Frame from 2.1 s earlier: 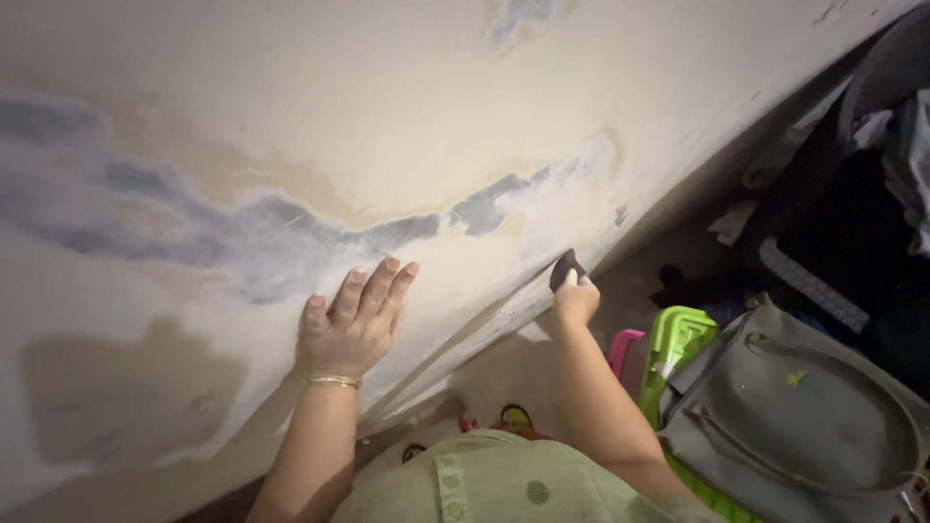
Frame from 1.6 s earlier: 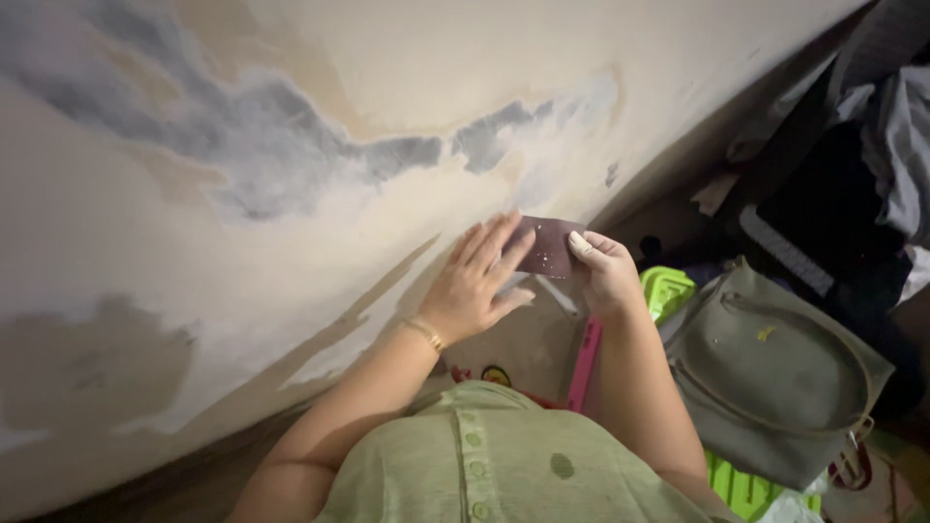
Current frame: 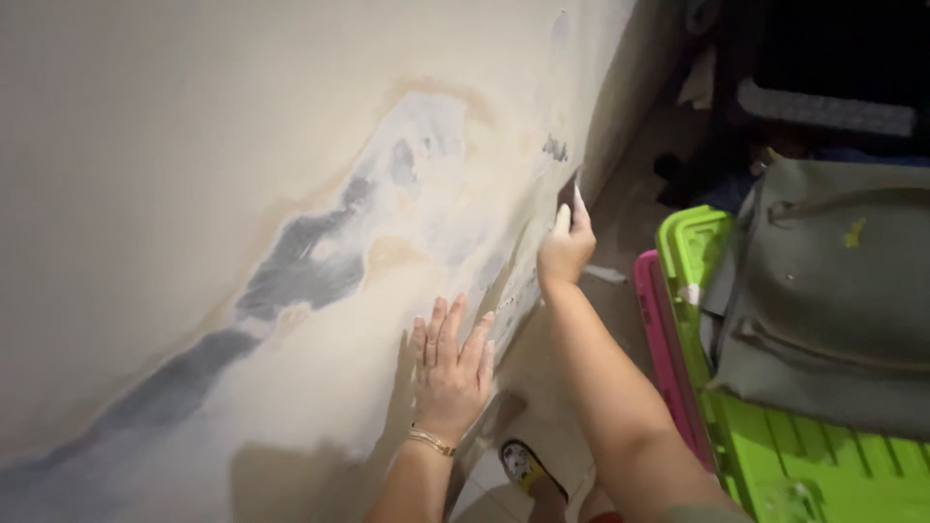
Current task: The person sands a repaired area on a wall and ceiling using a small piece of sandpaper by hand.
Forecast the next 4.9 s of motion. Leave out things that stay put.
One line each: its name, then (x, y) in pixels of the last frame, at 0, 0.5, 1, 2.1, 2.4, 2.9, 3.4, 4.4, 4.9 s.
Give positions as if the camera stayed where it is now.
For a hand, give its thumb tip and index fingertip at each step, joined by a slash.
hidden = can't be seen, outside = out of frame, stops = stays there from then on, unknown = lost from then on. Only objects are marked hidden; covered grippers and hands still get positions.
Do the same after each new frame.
small maroon sandpaper piece: (568, 193) (550, 172) (532, 164) (571, 156) (538, 135) (537, 131) (548, 145) (552, 162) (554, 172)
left hand: (486, 347)/(485, 318) (456, 298)/(456, 259) (458, 291)/(459, 251) (461, 293)/(466, 251) (460, 290)/(465, 251) (459, 290)/(464, 250) (457, 295)/(462, 250) (442, 321)/(441, 275) (431, 340)/(426, 293)
right hand: (564, 208)/(574, 189) (542, 189)/(545, 174) (516, 204)/(516, 185) (553, 172)/(562, 156) (528, 183)/(524, 163) (530, 172)/(532, 149) (540, 177)/(538, 162) (539, 188)/(541, 169) (547, 185)/(550, 164)

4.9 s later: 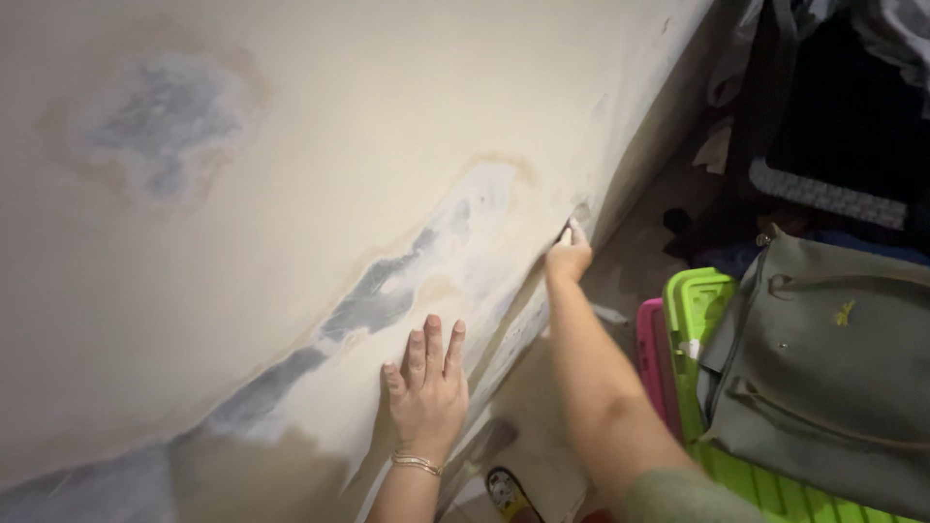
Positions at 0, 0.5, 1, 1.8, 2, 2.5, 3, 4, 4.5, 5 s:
small maroon sandpaper piece: (575, 219) (581, 202) (591, 203) (575, 170) (588, 202) (590, 193) (589, 184) (586, 156) (582, 170) (580, 174)
left hand: (454, 362)/(457, 320) (443, 367)/(446, 325) (462, 347)/(460, 309) (464, 335)/(462, 300) (464, 332)/(462, 296) (468, 330)/(466, 293) (466, 328)/(470, 291) (468, 325)/(469, 287) (471, 329)/(471, 290) (473, 332)/(473, 293)
right hand: (567, 230)/(572, 211) (572, 217)/(575, 203) (584, 208)/(585, 195) (569, 204)/(572, 184) (583, 208)/(584, 203) (582, 202)/(584, 191) (581, 192)/(586, 180) (572, 177)/(578, 159) (568, 193)/(572, 177) (566, 201)/(570, 185)

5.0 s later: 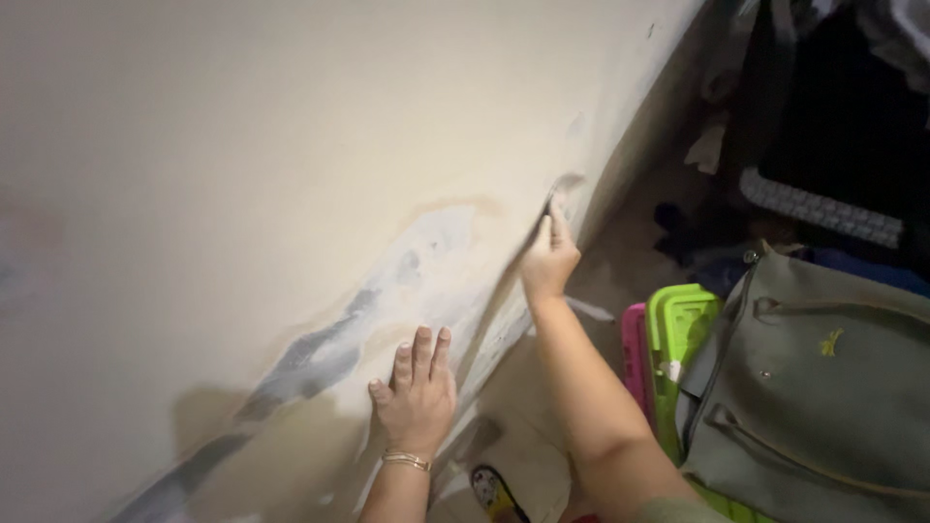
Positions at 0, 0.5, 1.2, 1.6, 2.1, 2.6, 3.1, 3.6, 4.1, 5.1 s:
small maroon sandpaper piece: (562, 192) (571, 195) (577, 193) (547, 169) (553, 169) (531, 181) (509, 202) (483, 209) (486, 217) (481, 202)
left hand: (443, 363)/(441, 326) (440, 364)/(440, 325) (442, 358)/(442, 321) (447, 363)/(446, 325) (436, 366)/(442, 327) (427, 368)/(437, 326) (402, 411)/(397, 374) (335, 445)/(300, 439) (318, 442)/(268, 442) (311, 439)/(273, 442)
right hand: (547, 220)/(551, 202) (558, 220)/(562, 206) (563, 215)/(569, 200) (537, 222)/(537, 200) (540, 209)/(542, 189) (529, 221)/(528, 195) (498, 241)/(502, 212) (473, 249)/(472, 221) (471, 250)/(472, 222) (469, 235)/(471, 210)

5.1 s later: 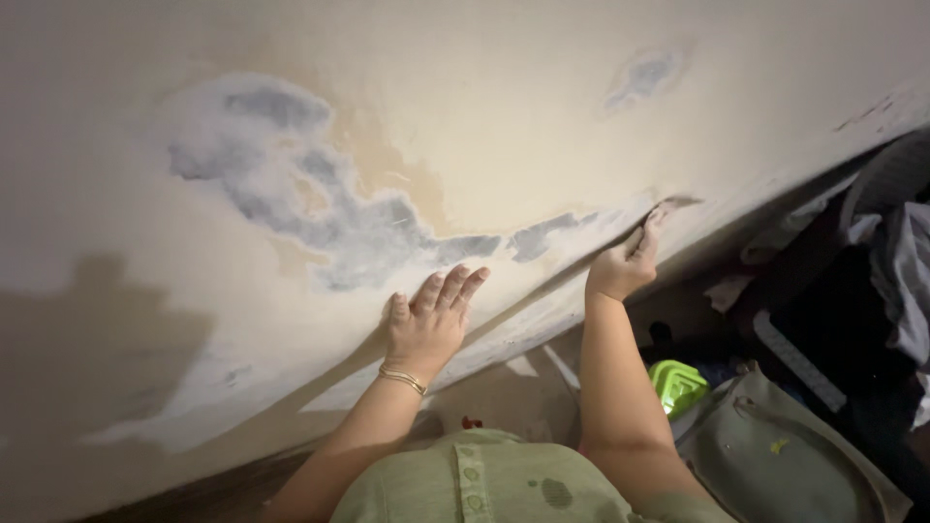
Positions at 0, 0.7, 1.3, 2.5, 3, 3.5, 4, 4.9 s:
small maroon sandpaper piece: (667, 208) (602, 285) (589, 347) (673, 243) (665, 188) (661, 183) (659, 184) (664, 201)
left hand: (466, 295)/(484, 271) (472, 305)/(483, 272) (543, 354)/(577, 329) (493, 308)/(498, 269) (486, 274)/(500, 238) stops
right hand: (643, 224)/(655, 210) (617, 284)/(621, 274) (618, 340)/(603, 322) (669, 247)/(680, 230) (642, 206)/(661, 185) (631, 213)/(643, 192) (627, 216)/(640, 194) (647, 215)/(658, 200)

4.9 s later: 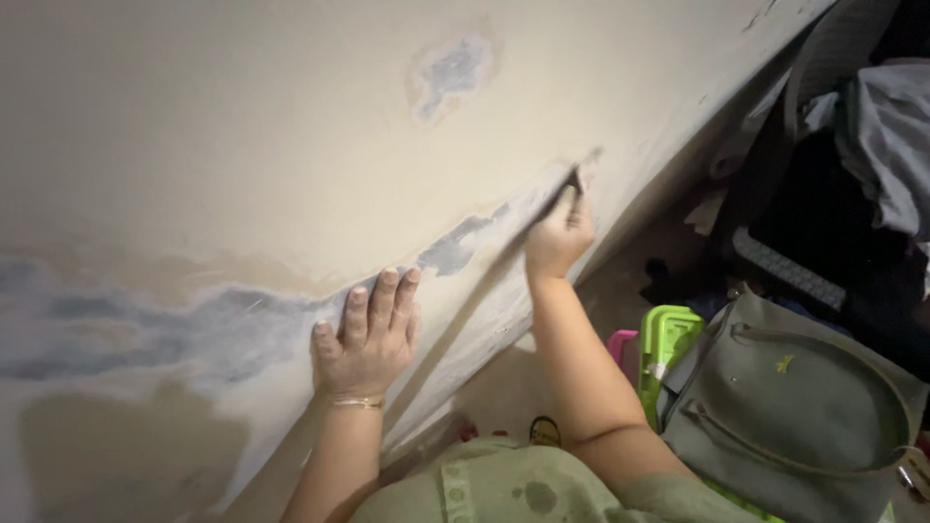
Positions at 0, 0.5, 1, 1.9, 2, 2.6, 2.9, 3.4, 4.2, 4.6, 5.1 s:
small maroon sandpaper piece: (584, 169) (594, 158) (584, 158) (595, 180) (574, 149) (576, 152) (594, 184) (585, 165) (590, 189) (579, 164) (579, 176)
right hand: (572, 188)/(578, 169) (575, 180)/(587, 156) (566, 194)/(576, 166) (580, 193)/(591, 174) (552, 191)/(558, 163) (559, 190)/(561, 167) (576, 199)/(588, 178) (570, 188)/(579, 161) (574, 206)/(579, 188) (567, 187)/(571, 169) (569, 198)/(576, 179)

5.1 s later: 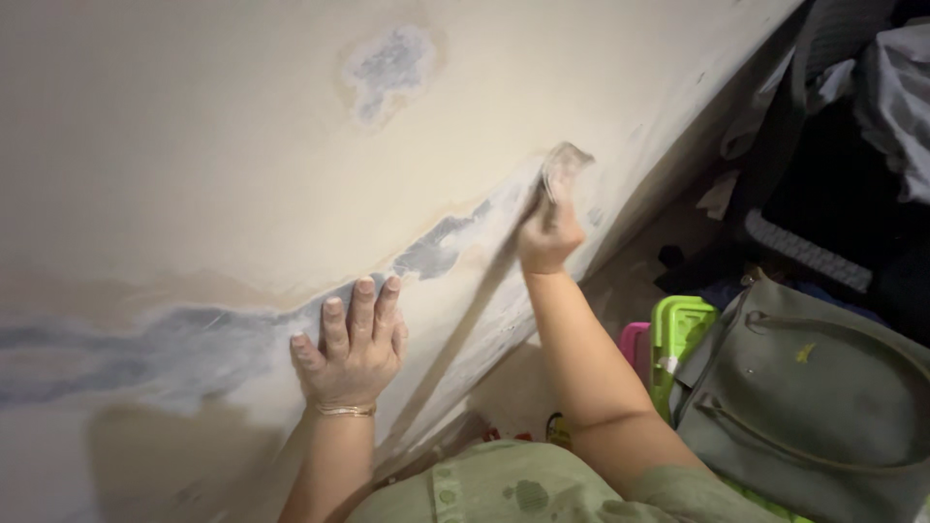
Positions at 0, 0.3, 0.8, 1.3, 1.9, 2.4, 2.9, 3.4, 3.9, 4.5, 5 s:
small maroon sandpaper piece: (564, 166) (567, 151) (556, 142) (565, 154) (565, 154) (530, 150) (550, 159) (553, 152) (542, 159) (589, 170) (593, 169)
right hand: (555, 189)/(560, 169) (548, 185)/(552, 161) (538, 185)/(543, 162) (549, 188)/(553, 164) (548, 186)/(551, 168) (531, 188)/(531, 167) (541, 189)/(542, 171) (540, 189)/(538, 170) (538, 199)/(536, 175) (573, 184)/(579, 167) (577, 180)/(581, 163)

